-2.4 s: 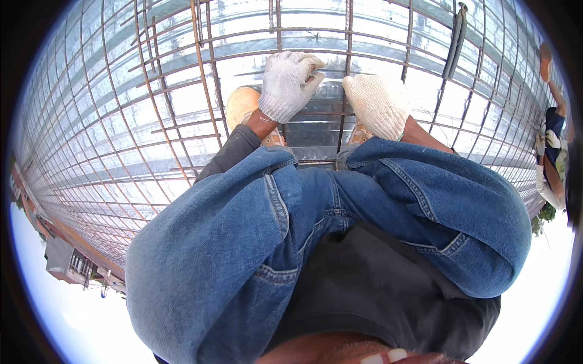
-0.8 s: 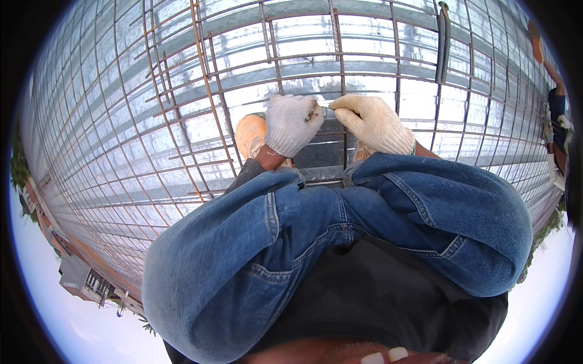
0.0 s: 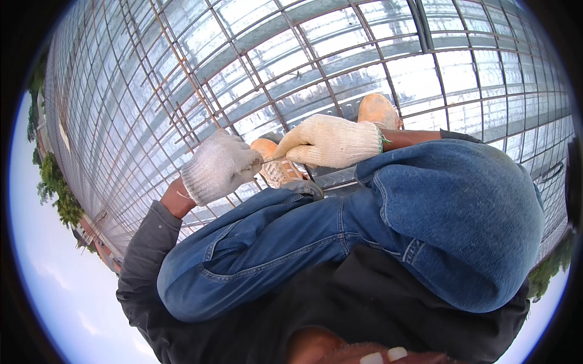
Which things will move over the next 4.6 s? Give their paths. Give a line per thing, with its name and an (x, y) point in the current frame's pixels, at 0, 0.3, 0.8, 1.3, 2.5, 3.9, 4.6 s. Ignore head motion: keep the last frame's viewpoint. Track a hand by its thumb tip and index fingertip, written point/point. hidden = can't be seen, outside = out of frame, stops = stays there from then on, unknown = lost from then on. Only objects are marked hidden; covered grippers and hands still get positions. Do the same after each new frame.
thin piece of tie wire: (269, 161) (285, 111) (321, 114) (322, 117) (338, 66) (410, 60) (375, 45)
left hand: (255, 170)/(255, 163) (259, 109)/(252, 83) (313, 49)/(309, 62) (311, 53)/(311, 61) (301, 58)/(300, 56) (324, 37)/(323, 32) (364, 38)/(364, 49)
right hand: (292, 154)/(282, 154) (312, 109)/(302, 111) (342, 113)/(335, 116) (341, 115)/(335, 119) (354, 70)/(350, 67) (420, 65)/(420, 62) (387, 47)/(386, 53)

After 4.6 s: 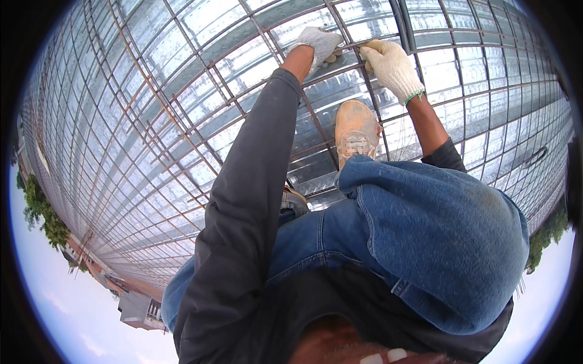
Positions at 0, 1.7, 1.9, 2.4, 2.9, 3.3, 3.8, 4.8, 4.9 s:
thin piece of tie wire: (352, 45) (358, 49) (359, 48) (357, 53) (341, 58) (341, 44) (349, 45) hidden hidden
left hand: (340, 38)/(340, 49) (342, 39)/(343, 37) (342, 39)/(343, 36) (353, 51)/(343, 33) (350, 51)/(344, 35) (352, 45)/(345, 28) (335, 23)/(334, 23) (343, 33)/(333, 44) (349, 37)/(341, 49)
right hand: (365, 48)/(364, 53) (371, 54)/(368, 54) (371, 52)/(368, 53) (365, 62)/(360, 62) (345, 65)/(343, 62) (352, 47)/(358, 39) (359, 49)/(364, 46) (348, 73)/(346, 74) (366, 48)/(358, 40)

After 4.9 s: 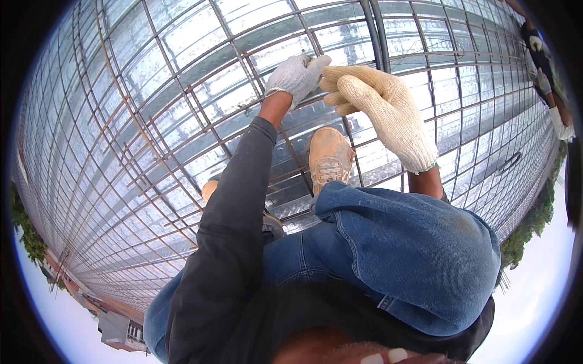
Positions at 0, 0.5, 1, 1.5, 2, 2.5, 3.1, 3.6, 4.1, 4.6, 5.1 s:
black long-handled pincers: (376, 32) (376, 32) (430, 22) (446, 120) (354, 114) (334, 97) (321, 98) (341, 95) (333, 107) stops
left hand: (326, 63)/(317, 74) (332, 64)/(323, 70) (333, 62)/(326, 67) (332, 61)/(326, 64) (334, 61)/(327, 62) (340, 62)/(333, 66) (341, 61)/(339, 63) (342, 62)/(333, 62) (341, 62)/(332, 60) (331, 64)/(324, 54) (377, 118)/(387, 111)
right hand: (343, 80)/(336, 70) (369, 48)/(389, 29) (447, 41)/(450, 41) (455, 134)/(434, 137) (400, 138)/(392, 106) (397, 127)/(396, 116) (373, 128)/(390, 135) (401, 127)/(407, 108) (381, 132)/(389, 139) (383, 130)/(404, 131) (379, 127)/(380, 147)

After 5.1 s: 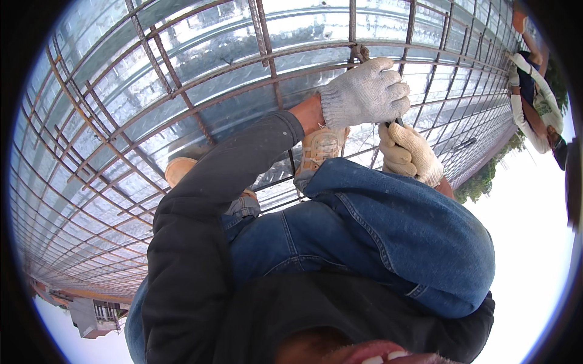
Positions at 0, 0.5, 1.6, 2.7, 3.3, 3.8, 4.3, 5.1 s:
black long-handled pincers: (386, 102) (387, 97) (379, 104) (378, 110) (380, 104) (365, 108) (379, 110) (375, 94)
left hand: (385, 101)/(400, 99) (391, 100)/(387, 95) (385, 96)/(409, 98) (388, 100)/(404, 99) (379, 100)/(384, 97) (370, 105)/(383, 106) (381, 104)/(387, 102) (374, 96)/(380, 92)
right hand: (393, 117)/(388, 136) (389, 121)/(409, 102) (374, 124)/(372, 126) (387, 113)/(378, 133) (381, 125)/(396, 111) (373, 122)/(355, 130) (392, 124)/(392, 120) (377, 108)/(384, 100)

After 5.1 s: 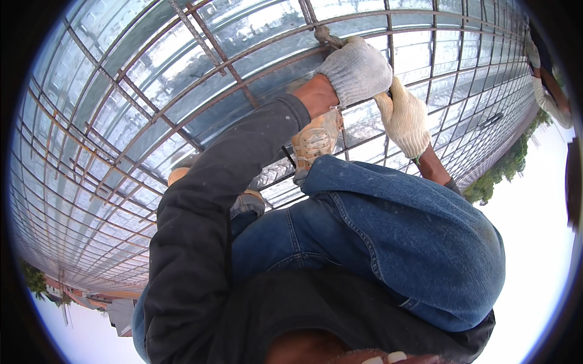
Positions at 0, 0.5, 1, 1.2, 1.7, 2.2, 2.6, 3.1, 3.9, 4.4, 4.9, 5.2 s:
black long-handled pincers: (369, 75) (362, 81) (355, 97) (365, 92) (353, 100) (362, 94) (353, 90) (354, 89) (373, 80) (372, 84) (362, 98) (361, 96)
left hand: (369, 77)/(375, 72) (367, 76)/(382, 73) (358, 84)/(368, 80) (358, 79)/(366, 75) (360, 93)/(372, 91) (352, 79)/(362, 72) (365, 78)/(372, 73) (348, 73)/(355, 68) (364, 76)/(377, 66) (360, 84)/(372, 70) (364, 85)/(382, 78) (361, 87)/(370, 80)
right hand: (372, 91)/(381, 80) (369, 97)/(365, 104) (372, 99)/(353, 112) (365, 113)/(380, 95) (364, 110)/(342, 117) (364, 109)/(370, 101) (360, 100)/(351, 113) (353, 112)/(358, 102) (390, 97)/(388, 66) (377, 102)/(385, 75) (375, 99)/(361, 114) (376, 103)/(355, 118)

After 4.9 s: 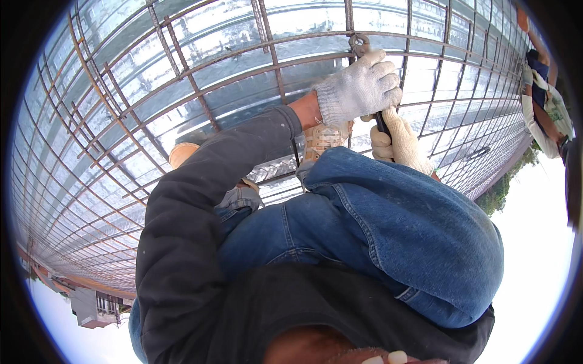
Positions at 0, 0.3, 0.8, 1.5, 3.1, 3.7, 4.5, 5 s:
black long-handled pincers: (376, 105) (374, 105) (372, 103) (365, 94) (400, 59) (393, 62) (462, 91) (464, 146)
left hand: (378, 95)/(395, 90) (374, 97)/(382, 93) (374, 94)/(381, 93) (334, 16)/(324, 4) (352, 5)/(331, 7) outside/(330, 5) (472, 67)/(460, 59) unknown
right hand: (386, 108)/(371, 120) (386, 112)/(366, 123) (376, 113)/(367, 133) (362, 117)/(353, 114) (437, 64)/(428, 60) (422, 48)/(400, 34) (459, 96)/(437, 72) unknown

